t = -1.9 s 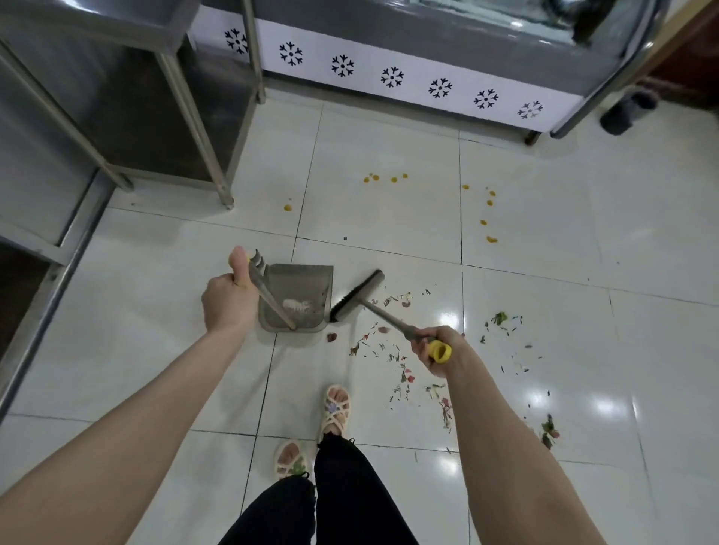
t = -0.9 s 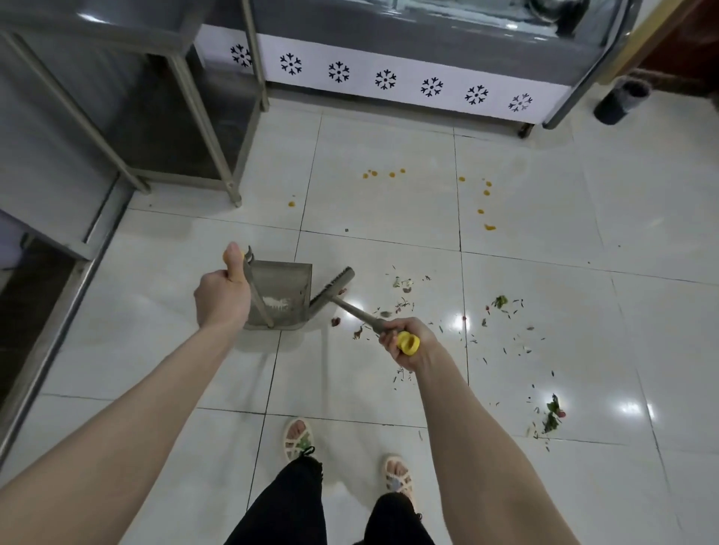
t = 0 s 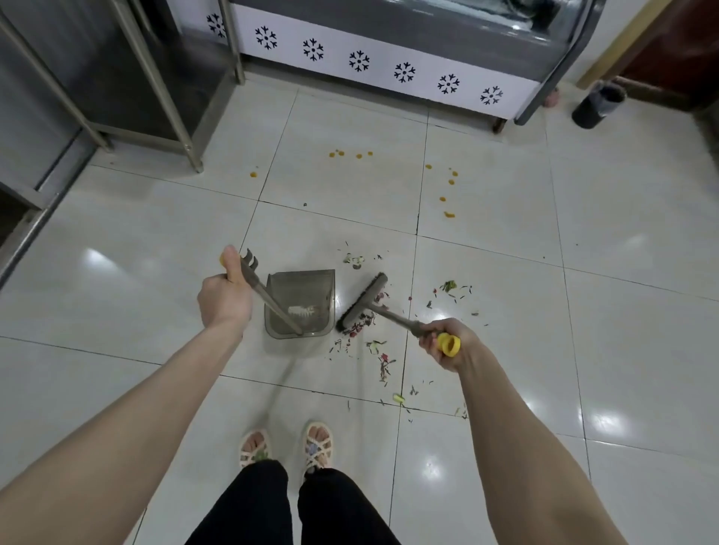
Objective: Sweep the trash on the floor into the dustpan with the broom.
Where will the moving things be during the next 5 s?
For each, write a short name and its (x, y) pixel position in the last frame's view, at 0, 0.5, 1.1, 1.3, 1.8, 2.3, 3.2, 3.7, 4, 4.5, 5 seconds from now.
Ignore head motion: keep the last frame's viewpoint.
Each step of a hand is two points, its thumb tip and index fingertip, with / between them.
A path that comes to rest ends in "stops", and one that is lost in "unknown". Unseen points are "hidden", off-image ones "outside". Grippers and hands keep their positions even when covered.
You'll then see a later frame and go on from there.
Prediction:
gray long-handled dustpan: (295, 302) (282, 351) (237, 483) (232, 514) (356, 502) (466, 484) outside (527, 478) (551, 455) (520, 415) (386, 310)
gray broom with yellow handle tip: (385, 314) (385, 347) (346, 448) (333, 475) (445, 453) (529, 416) (511, 508) (571, 427) (599, 400) (558, 354) (432, 297)
green and red vegetable scraps: (380, 343) (379, 376) (375, 420) (376, 427) (445, 404) (511, 398) (516, 427) (532, 385) (553, 372) (560, 374) (476, 316)
left hand: (229, 242)/(247, 292) (238, 301)/(250, 343) (172, 433)/(192, 473) (157, 474)/(188, 505) (307, 470)/(318, 503) (409, 466)/(415, 495) outside (479, 465)/(481, 487) (503, 440)/(507, 463) (494, 388)/(474, 415) (341, 264)/(347, 307)
right hand: (419, 332)/(416, 332) (416, 371)/(413, 368) (393, 466)/(391, 466) (382, 484)/(380, 486) (490, 449)/(486, 458) (578, 416)/(571, 418) (566, 492)/(568, 500) (619, 416)/(622, 417) (634, 392)/(636, 394) (595, 355)/(591, 356) (466, 303)/(462, 303)

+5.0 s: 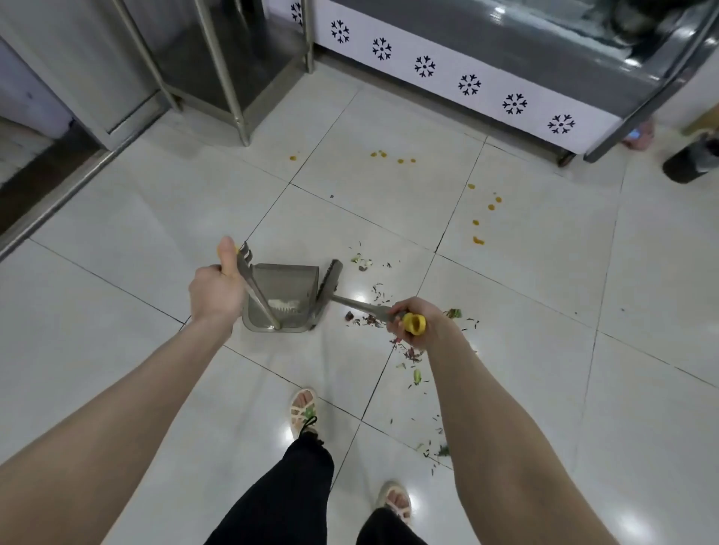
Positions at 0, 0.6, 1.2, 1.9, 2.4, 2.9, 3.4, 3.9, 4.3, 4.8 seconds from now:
gray long-handled dustpan: (277, 297) (288, 242) (286, 188) (304, 146) (331, 196) (315, 219) (303, 195) (323, 228) (323, 222) (297, 175)
gray broom with yellow handle tip: (354, 303) (394, 293) (368, 214) (372, 186) (401, 244) (399, 253) (369, 222) (412, 266) (403, 253) (373, 196)
green and red vegetable scraps: (395, 337) (390, 316) (388, 282) (399, 251) (398, 281) (393, 296) (398, 284) (400, 295) (394, 293) (404, 334)
left hand: (227, 233)/(240, 282) (254, 175)/(261, 230) (246, 120)/(254, 176) (275, 85)/(278, 144) (308, 133)/(309, 187) (286, 152)/(289, 205) (277, 144)/(277, 193) (300, 168)/(299, 216) (293, 159)/(293, 212) (273, 114)/(273, 171)
right hand: (388, 320)/(386, 319) (431, 304)/(427, 305) (402, 230)/(396, 230) (394, 201)/(392, 201) (428, 263)/(423, 264) (434, 272)/(428, 272) (390, 240)/(388, 238) (437, 281)/(433, 280) (436, 266)/(432, 266) (397, 211)/(394, 208)

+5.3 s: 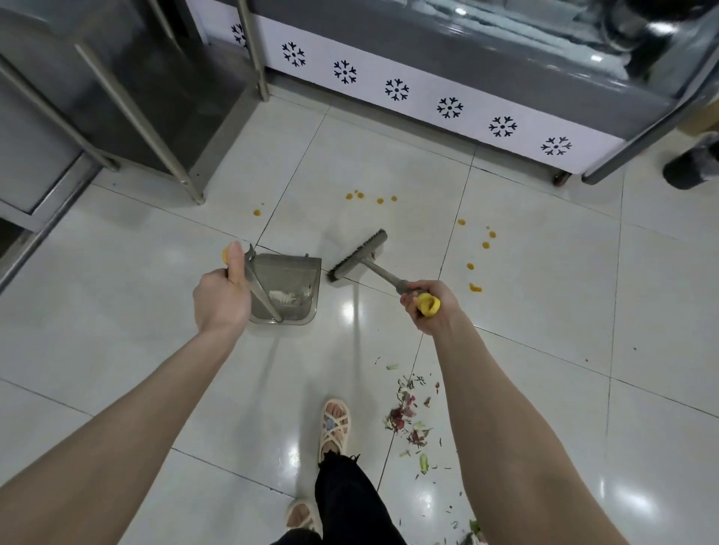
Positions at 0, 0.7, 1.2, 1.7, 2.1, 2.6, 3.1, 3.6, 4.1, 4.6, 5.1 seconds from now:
gray long-handled dustpan: (281, 288) (317, 306) (295, 466) outside outside outside outside outside outside outside outside
gray broom with yellow handle tip: (379, 271) (409, 316) (412, 470) (426, 523) outside outside outside outside outside outside outside
green and red vegetable scraps: (406, 418) (407, 418) (410, 423) (413, 431) (415, 434) (434, 448) (445, 466) (440, 464) (444, 447) (460, 455) (463, 459)
left hand: (237, 237)/(244, 291) (274, 255)/(278, 306) (267, 406)/(265, 444) (263, 497)/(268, 524) outside outside outside outside outside outside outside
right hand: (405, 288)/(403, 286) (430, 336)/(425, 336) (440, 506)/(432, 504) outside outside outside outside outside outside outside outside

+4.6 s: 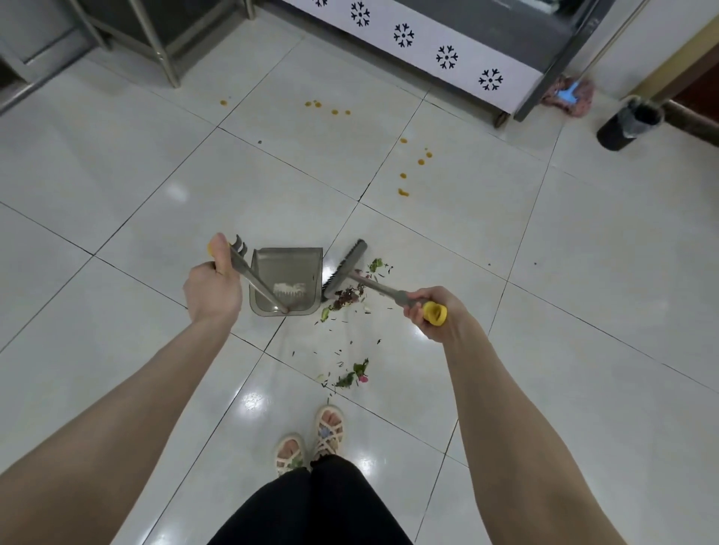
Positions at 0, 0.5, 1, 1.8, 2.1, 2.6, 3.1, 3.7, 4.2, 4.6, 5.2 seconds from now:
gray long-handled dustpan: (282, 280) (210, 326) (212, 349) (201, 379) (269, 406) (367, 429) (368, 527) outside (442, 460) (449, 375) (370, 295)
gray broom with yellow handle tip: (374, 285) (301, 332) (330, 350) (299, 387) (356, 402) (449, 360) (429, 440) (452, 527) (480, 382) (494, 316) (419, 262)
green and red vegetable scraps: (349, 297) (328, 318) (322, 324) (335, 347) (379, 355) (431, 350) (446, 395) (461, 431) (463, 352) (474, 312) (434, 297)
left hand: (221, 230)/(236, 281) (149, 276)/(175, 320) (146, 300)/(176, 340) (121, 332)/(161, 376) (203, 375)/(231, 408) (281, 422)/(315, 447) outside/(310, 544) outside (388, 469)/(394, 477) (394, 369)/(406, 389) (311, 250)/(328, 291)
right hand: (407, 299)/(402, 300) (344, 343)/(342, 346) (378, 359)/(372, 364) (359, 377)/(358, 385) (409, 386)/(408, 393) (493, 348)/(490, 350) (481, 419)/(475, 415) (495, 492)/(497, 494) (516, 353)/(523, 353) (529, 287)/(529, 288) (455, 261)/(453, 263)

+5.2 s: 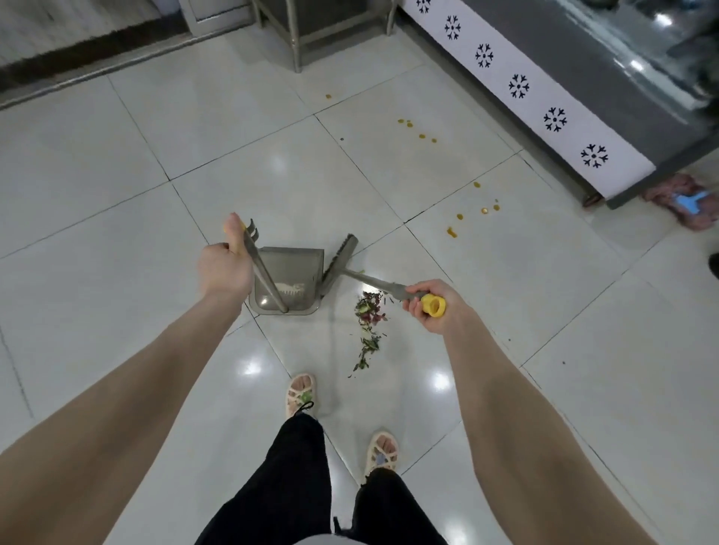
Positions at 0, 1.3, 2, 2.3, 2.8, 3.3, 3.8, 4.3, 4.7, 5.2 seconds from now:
gray long-handled dustpan: (283, 279) (322, 255) (335, 365) (330, 377) (366, 354) (347, 374) (249, 507) (304, 469) (370, 412) (359, 338)
gray broom with yellow handle tip: (370, 280) (397, 293) (401, 367) (399, 387) (449, 346) (420, 372) (354, 469) (405, 422) (462, 362) (438, 318)
green and red vegetable scraps: (368, 320) (373, 322) (402, 342) (402, 342) (413, 326) (413, 341) (398, 366) (398, 366) (427, 343) (418, 333)
left hand: (234, 209)/(248, 258) (291, 184)/(292, 240) (273, 315)/(285, 357) (270, 328)/(288, 371) (307, 309)/(319, 354) (281, 334)/(293, 368) (163, 476)/(206, 502) (229, 440)/(257, 469) (297, 382)/(313, 411) (305, 280)/(314, 328)
right hand: (405, 295)/(404, 297) (442, 310)/(435, 313) (453, 354)/(455, 358) (450, 372)/(449, 374) (500, 340)/(498, 338) (487, 360)/(482, 359) (418, 456)/(413, 448) (457, 413)/(459, 413) (503, 357)/(505, 355) (482, 324)/(479, 324)

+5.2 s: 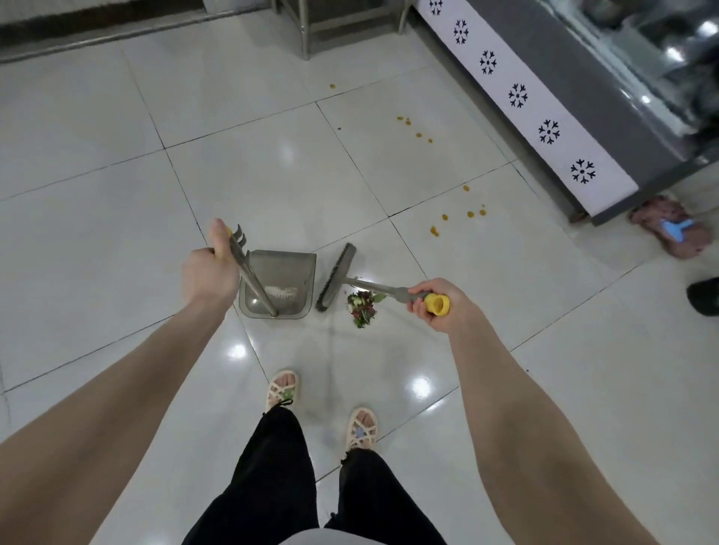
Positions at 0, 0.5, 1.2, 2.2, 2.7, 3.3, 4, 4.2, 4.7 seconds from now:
gray long-handled dustpan: (274, 283) (262, 214) (310, 211) (524, 275) (541, 278) (425, 247) (279, 243) (271, 247) (272, 272)
gray broom with yellow handle tip: (368, 285) (350, 265) (389, 265) (612, 383) (592, 370) (469, 320) (385, 306) (385, 312) (382, 315)
green and red vegetable scraps: (362, 307) (346, 284) (362, 307) stops
left hand: (219, 215)/(234, 269) (241, 144)/(242, 201) (305, 141)/(294, 194) (521, 201)/(489, 246) (532, 212)/(504, 252) (411, 179)/(387, 228) (253, 176)/(250, 227) (239, 181)/(238, 233) (246, 201)/(245, 251)
right hand: (409, 295)/(407, 296) (370, 284)/(369, 285) (425, 299)/(419, 299) (613, 401)/(623, 399) (574, 392)/(576, 389) (458, 350)/(464, 344) (386, 336)/(389, 332) (380, 336)/(385, 333) (388, 341)/(394, 337)

